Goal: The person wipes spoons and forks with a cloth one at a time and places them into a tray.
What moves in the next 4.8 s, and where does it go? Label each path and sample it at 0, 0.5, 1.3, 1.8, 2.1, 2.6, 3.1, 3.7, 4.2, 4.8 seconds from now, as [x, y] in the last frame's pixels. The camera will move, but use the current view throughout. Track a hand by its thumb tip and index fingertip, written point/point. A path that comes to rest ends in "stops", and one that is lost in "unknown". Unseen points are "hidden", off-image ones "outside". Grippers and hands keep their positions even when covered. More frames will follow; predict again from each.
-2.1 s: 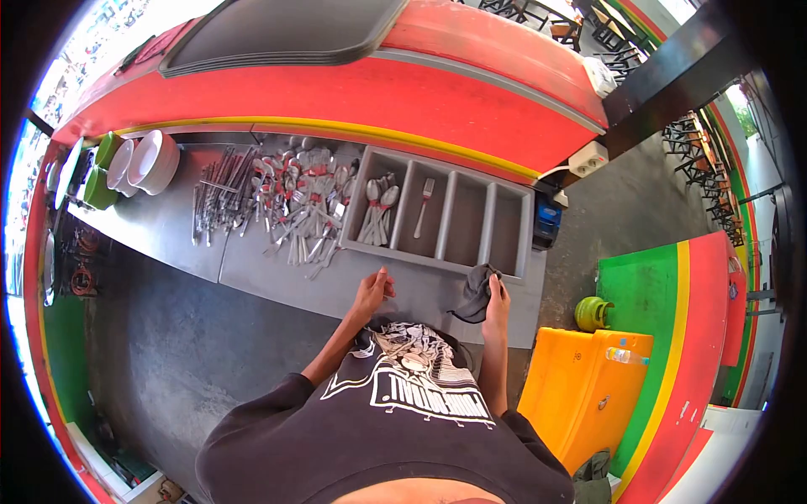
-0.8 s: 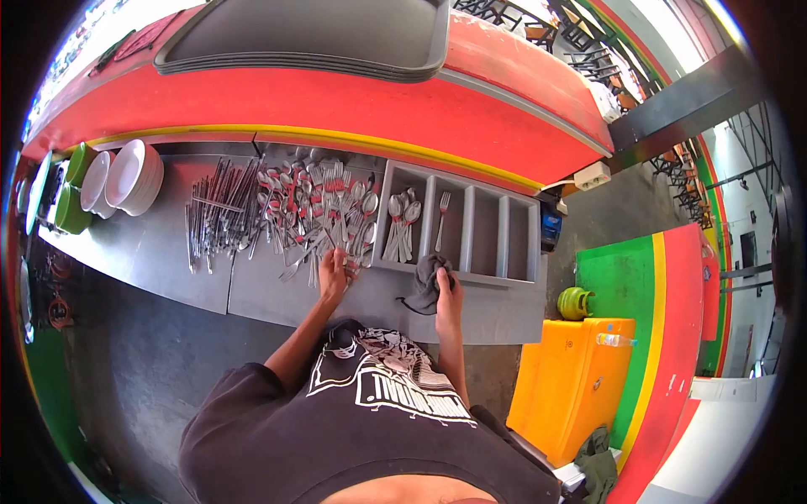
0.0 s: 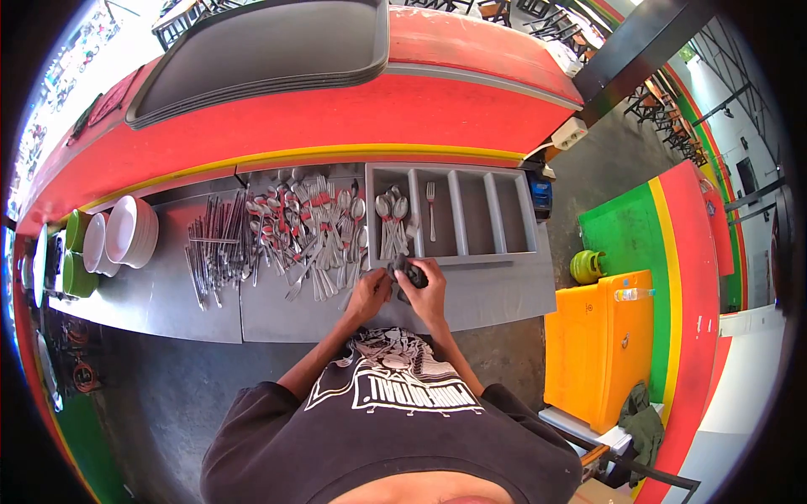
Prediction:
dark grey cloth: [410, 276] [449, 263] [400, 288] [433, 264] [434, 270] [412, 289] [435, 281] [432, 298] stops
metal fork: [401, 248] [413, 268] [403, 250] [406, 255] [389, 248] [411, 258] [415, 277] [407, 260] [424, 258] [431, 210]
left hand: [388, 281]/[391, 282] [390, 299]/[391, 296] [378, 294]/[380, 297] [379, 290]/[379, 293] [367, 277]/[369, 292] [392, 298]/[389, 308] [396, 309]/[395, 305] [404, 274]/[406, 293] [427, 269]/[430, 290] [399, 264]/[403, 277]
right hand: [400, 273]/[410, 261] [446, 254]/[458, 252] [388, 279]/[396, 268] [443, 250]/[449, 246] [444, 255]/[450, 253] [412, 271]/[419, 269] [446, 264]/[452, 265] [434, 283]/[444, 282] stops

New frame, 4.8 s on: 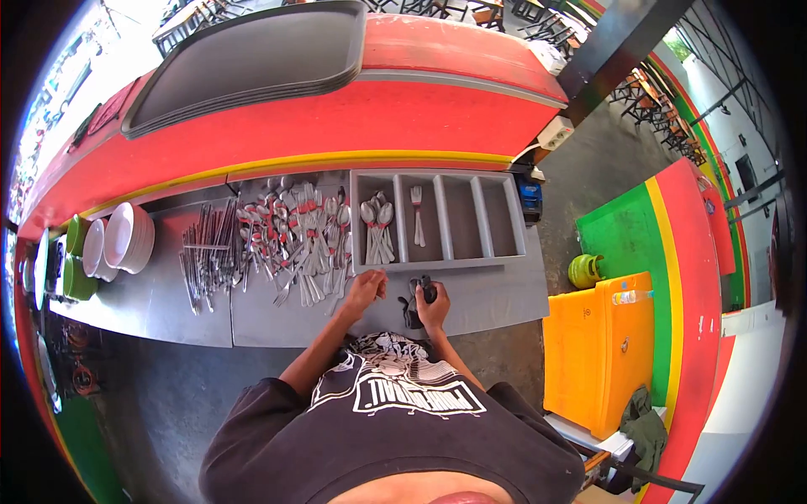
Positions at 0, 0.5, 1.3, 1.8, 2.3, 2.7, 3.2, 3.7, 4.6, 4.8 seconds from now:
dark grey cloth: [419, 302] [415, 299] [414, 298] [413, 295] [412, 292] [411, 294] [413, 297] [418, 296] [446, 294] [457, 293]
metal spoon: hidden hidden hidden hidden hidden [340, 271] [339, 280] [343, 283] [426, 246] [443, 249]
left hand: [381, 269]/[386, 282] [344, 301]/[330, 296] [346, 288]/[336, 284] [340, 290]/[333, 287] [337, 292]/[331, 286] [333, 291]/[330, 287] [338, 296]/[336, 303] [339, 302]/[345, 306] [421, 281]/[425, 282] [437, 293]/[439, 291]
right hand: [420, 287]/[430, 284] [420, 285]/[429, 285] [419, 283]/[429, 283] [418, 277]/[429, 278] [418, 273]/[430, 273] [418, 273]/[430, 274] [419, 276]/[430, 276] [429, 277]/[430, 282] [443, 285]/[448, 283] [455, 287]/[460, 284]

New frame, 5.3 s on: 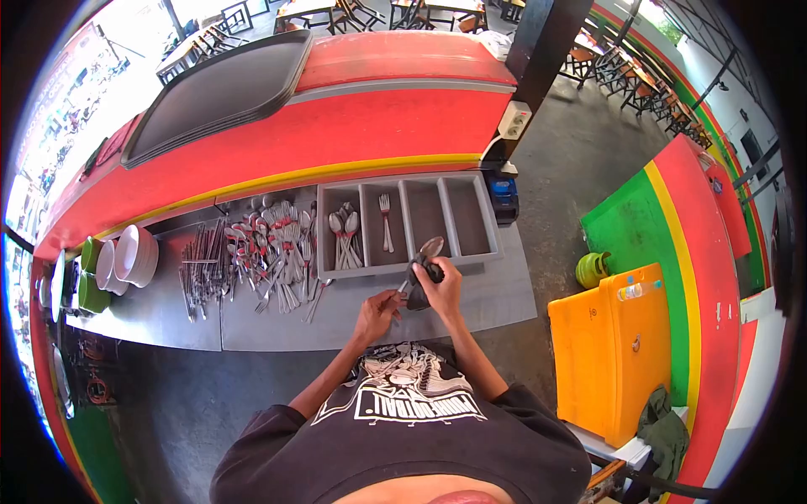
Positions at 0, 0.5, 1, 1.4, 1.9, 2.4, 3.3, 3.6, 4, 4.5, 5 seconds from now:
dark grey cloth: [422, 281] [437, 284] [390, 286] [399, 276] [416, 257] [409, 262] [417, 279] [412, 277] [390, 271] [329, 286] [340, 276]
metal spoon: [420, 263] [415, 287] [374, 258] [392, 264] [395, 260] [375, 245] [399, 270] [393, 273] [361, 262] [326, 240] [334, 262]
left hand: [397, 297]/[403, 295] [395, 308]/[399, 311] [368, 296]/[375, 296] [375, 299]/[379, 302] [376, 290]/[381, 291] [367, 280]/[374, 283] [377, 300]/[381, 304] [370, 300]/[374, 309] [337, 293]/[342, 306] [312, 287]/[313, 299] [311, 294]/[302, 312]
right hand: [419, 266]/[428, 264] [444, 269]/[450, 273] [389, 277]/[395, 279] [393, 268]/[401, 267] [417, 243]/[424, 248] [407, 250]/[414, 252] [413, 262]/[421, 267] [415, 259]/[422, 264] [394, 249]/[400, 258] [324, 274]/[333, 277] [354, 244]/[354, 250]

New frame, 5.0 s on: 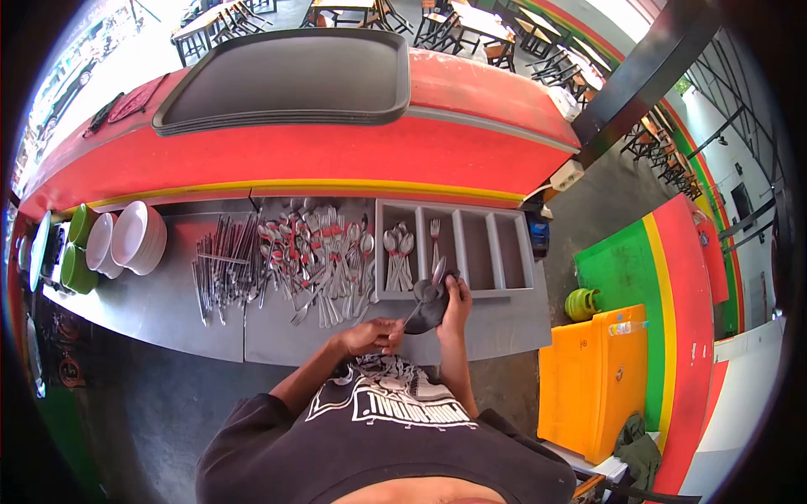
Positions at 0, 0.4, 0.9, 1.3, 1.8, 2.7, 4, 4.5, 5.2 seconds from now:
dark grey cloth: [429, 305] [450, 302] [419, 318] [400, 330] stops
metal spoon: [426, 291] [414, 311] [391, 284] [389, 278] [390, 259] stops
left hand: [400, 321]/[388, 338] [383, 326]/[372, 345] [387, 303]/[386, 323] [386, 305]/[385, 326] [389, 280]/[389, 309] [378, 300]/[359, 308] [360, 305]/[351, 301] [362, 313]/[355, 311] [362, 316]/[363, 320]
right hand: [448, 276]/[446, 281] [483, 284]/[473, 281] [436, 294]/[433, 303] [404, 308]/[406, 314] [405, 308]/[407, 315] [408, 304]/[407, 310] stops

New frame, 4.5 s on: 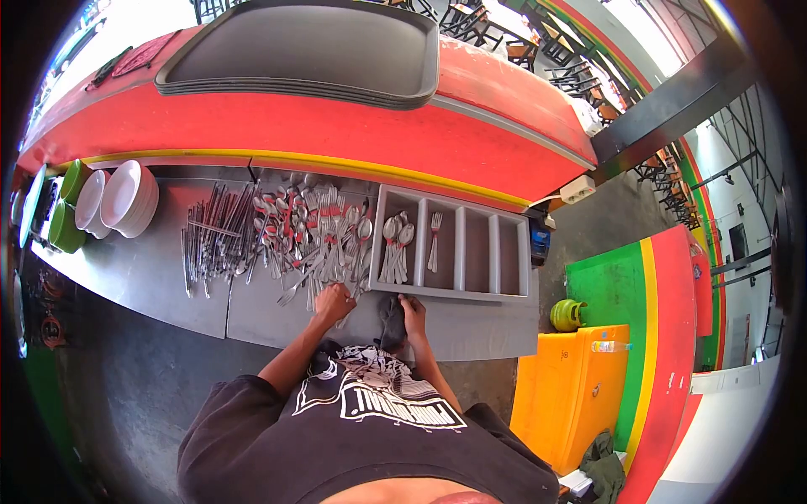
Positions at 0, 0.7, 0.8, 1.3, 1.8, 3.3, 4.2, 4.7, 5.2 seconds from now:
dark grey cloth: [392, 323] [392, 322] [392, 322] [382, 311] [395, 308] [412, 273] [428, 276] stops
metal spoon: hidden [355, 277] [354, 277] [359, 257] [394, 254] [422, 248] [426, 266] stops
left hand: [352, 301]/[345, 297] [353, 305]/[353, 309] [350, 304]/[352, 307] [358, 285]/[358, 288] [380, 286]/[381, 287] [396, 277]/[399, 268] [402, 280]/[405, 278] stops
right hand: [402, 296]/[399, 301] [402, 296]/[400, 303] [401, 296]/[399, 304] [375, 323]/[390, 301] [392, 310]/[396, 302] [402, 268]/[416, 260] [432, 259]/[444, 254] [436, 261]/[445, 259] [441, 260]/[454, 257]

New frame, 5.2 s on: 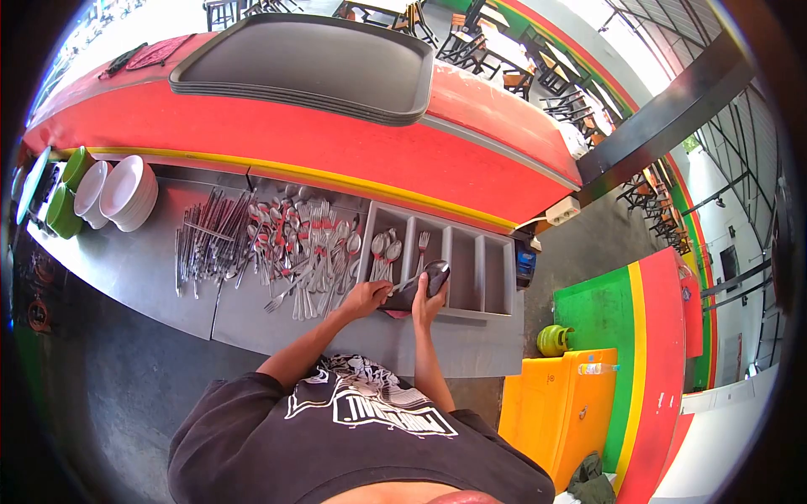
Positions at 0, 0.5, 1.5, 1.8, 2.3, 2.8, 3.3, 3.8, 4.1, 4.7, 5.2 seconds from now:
metal spoon: [415, 280] [417, 277] [416, 274] [414, 273] [403, 281] [397, 285] stops

